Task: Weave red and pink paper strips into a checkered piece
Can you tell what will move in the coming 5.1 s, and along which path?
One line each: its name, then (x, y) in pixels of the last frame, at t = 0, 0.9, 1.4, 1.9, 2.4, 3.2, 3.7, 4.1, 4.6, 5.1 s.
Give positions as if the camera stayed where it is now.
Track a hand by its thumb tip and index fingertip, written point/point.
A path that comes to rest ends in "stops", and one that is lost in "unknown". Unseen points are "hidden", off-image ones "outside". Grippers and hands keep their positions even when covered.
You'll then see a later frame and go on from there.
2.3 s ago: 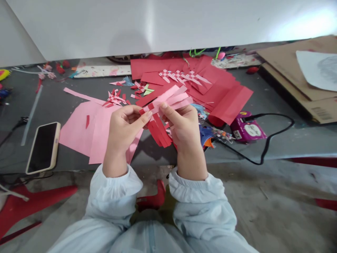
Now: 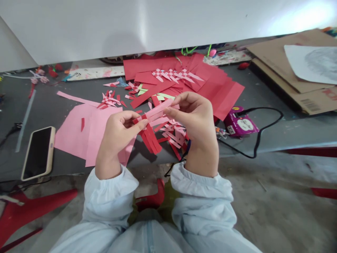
red and pink woven paper piece: (153, 122) (143, 109) (150, 112) (151, 113) (153, 116) (156, 112) (156, 113) (156, 112) (156, 113) (150, 111)
left hand: (151, 123)/(143, 126) (138, 106)/(132, 112) (146, 112)/(141, 117) (149, 113)/(141, 120) (150, 111)/(147, 122) (155, 114)/(149, 118) (156, 109)/(150, 116) (153, 111)/(148, 118) (152, 112)/(147, 117) (143, 109)/(139, 112)
right hand: (164, 111)/(173, 107) (161, 101)/(153, 123) (145, 110)/(159, 125) (146, 109)/(159, 124) (147, 108)/(150, 116) (150, 103)/(152, 112) (151, 102)/(151, 111) (150, 103)/(150, 111) (148, 108)/(150, 114) (144, 123)/(149, 124)

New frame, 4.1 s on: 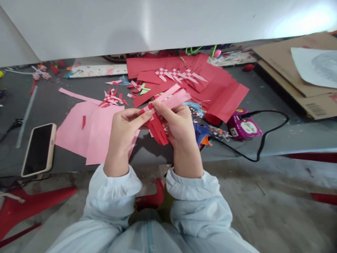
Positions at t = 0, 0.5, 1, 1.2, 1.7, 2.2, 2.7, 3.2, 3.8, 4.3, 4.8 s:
left hand: (157, 110)/(151, 118) (156, 112)/(150, 116) (147, 108)/(142, 111) (148, 108)/(143, 110) (147, 107)/(143, 108) (146, 107)/(142, 110) (148, 108)/(144, 111) (149, 108)/(144, 112) (157, 115)/(147, 120) (154, 113)/(146, 119) (152, 114)/(146, 118)
right hand: (153, 102)/(153, 110) (151, 108)/(153, 113) (147, 122)/(151, 124) (147, 120)/(151, 124) (148, 122)/(151, 125) (148, 116)/(152, 122) (149, 108)/(149, 116) (147, 111)/(148, 111) (149, 111)/(152, 115) (148, 116)/(151, 113) (146, 118)/(149, 116)

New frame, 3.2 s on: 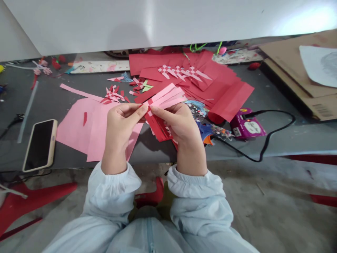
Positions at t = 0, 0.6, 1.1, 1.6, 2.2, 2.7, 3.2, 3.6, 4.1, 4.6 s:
red and pink woven paper piece: (159, 110) (160, 111) (160, 110) (159, 113) (157, 114) (156, 114) (147, 126) (139, 147) (138, 150) (139, 151)
left hand: (152, 105)/(146, 109) (159, 112)/(149, 118) (157, 110)/(149, 116) (155, 111)/(148, 115) (152, 112)/(146, 114) (152, 113)/(146, 114) (145, 127)/(138, 129) (133, 147)/(129, 154) (114, 164)/(121, 155) (125, 168)/(134, 155)
right hand: (149, 108)/(150, 108) (151, 108)/(155, 112) (150, 113)/(154, 110) (149, 115)/(151, 114) (158, 106)/(163, 115) (161, 103)/(167, 113) (151, 114)/(160, 121) (140, 136)/(157, 137) (140, 139)/(151, 142) (141, 137)/(146, 133)

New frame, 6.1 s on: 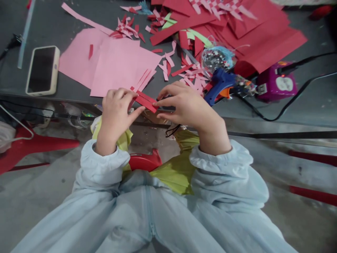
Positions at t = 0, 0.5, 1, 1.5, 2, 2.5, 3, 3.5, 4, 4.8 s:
blue hot glue gun: (221, 84) (221, 84) (221, 84) (222, 78) (218, 73) (226, 81) (259, 89) (240, 119) (220, 129) (211, 115)
left hand: (143, 108)/(137, 97) (139, 102)/(136, 97) (136, 98)/(135, 90) (127, 95)/(132, 86) (129, 96)/(131, 87) (134, 104)/(133, 90) (142, 108)/(134, 97) (142, 107)/(135, 95) (142, 103)/(135, 93) (135, 95)/(135, 94)
right hand: (157, 113)/(153, 108) (164, 111)/(158, 108) (202, 120)/(198, 124) (213, 88)/(224, 81) (205, 86)/(225, 75) (220, 92)/(227, 87) (242, 103)/(237, 100) (221, 140)/(222, 136) (215, 150)/(206, 143) (217, 133)/(207, 138)

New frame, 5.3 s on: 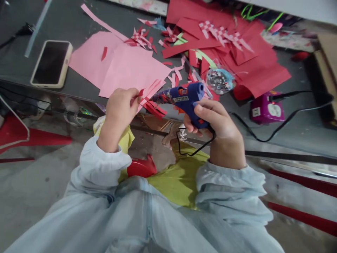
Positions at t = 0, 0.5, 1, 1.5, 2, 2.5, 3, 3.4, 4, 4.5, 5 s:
blue hot glue gun: (185, 99) (175, 101) (176, 99) (176, 101) (175, 100) (181, 99) (206, 82) (205, 84) (203, 85) (201, 86) (200, 87)
left hand: (138, 97)/(138, 99) (140, 99)/(141, 103) (140, 100)/(141, 103) (139, 100)/(141, 103) (140, 100)/(141, 104) (140, 100)/(140, 104) (137, 107)/(142, 106) (138, 107)/(143, 108) (139, 106)/(144, 109) (139, 107)/(144, 109) (137, 104)/(146, 100)
right hand: (194, 107)/(192, 120) (180, 104)/(181, 120) (180, 104)/(175, 120) (179, 106)/(180, 128) (178, 108)/(179, 129) (184, 104)/(181, 123) (212, 86)/(189, 105) (210, 89)/(188, 106) (209, 90)/(188, 106) (208, 92)/(187, 108) (207, 93)/(186, 110)

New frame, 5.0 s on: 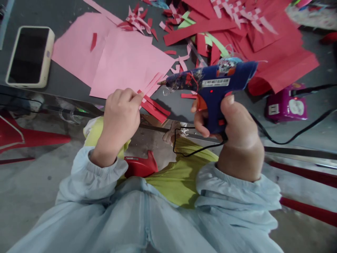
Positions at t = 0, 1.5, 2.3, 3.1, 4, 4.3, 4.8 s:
blue hot glue gun: (213, 85) (210, 88) (214, 87) (186, 98) (183, 98) (189, 95) (205, 83)
right hand: (224, 94)/(193, 112) (221, 98)/(191, 113) (223, 97)/(192, 112) (192, 104)/(184, 125) (188, 106)/(186, 132) (196, 101)/(184, 122) (203, 101)/(188, 106)

